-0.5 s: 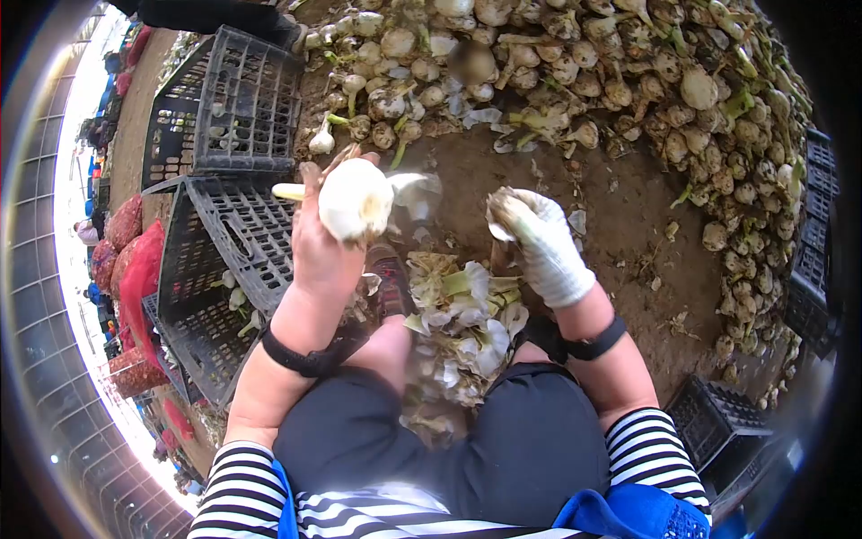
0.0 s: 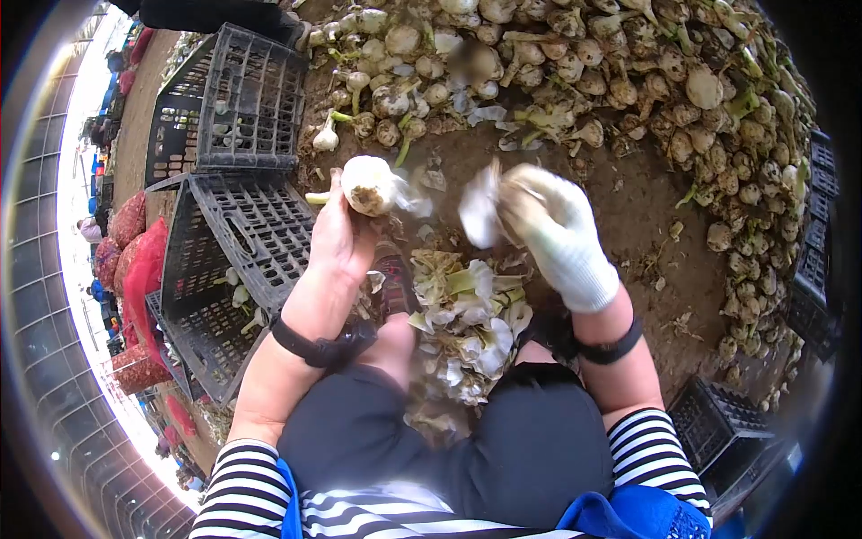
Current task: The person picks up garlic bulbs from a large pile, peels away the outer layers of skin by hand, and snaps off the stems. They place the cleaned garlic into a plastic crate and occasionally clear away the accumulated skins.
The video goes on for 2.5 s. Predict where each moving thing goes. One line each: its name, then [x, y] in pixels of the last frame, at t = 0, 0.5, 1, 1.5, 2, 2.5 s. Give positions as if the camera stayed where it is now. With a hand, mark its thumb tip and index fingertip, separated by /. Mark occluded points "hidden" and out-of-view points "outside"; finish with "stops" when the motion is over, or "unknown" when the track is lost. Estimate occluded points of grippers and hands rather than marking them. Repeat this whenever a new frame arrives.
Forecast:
white garlic bulb with stem: [368, 186] [392, 188] [416, 226] [416, 207] [352, 175] hidden
left hand: [339, 171]/[363, 162] [368, 175]/[395, 173] [394, 183]/[423, 192] [383, 171]/[420, 175] [325, 154]/[354, 146] [331, 164]/[348, 156]
right hand: [495, 201]/[484, 195] [497, 152]/[488, 121] [438, 234]/[434, 176] [446, 241]/[462, 162] [421, 275]/[435, 263] [549, 135]/[544, 120]

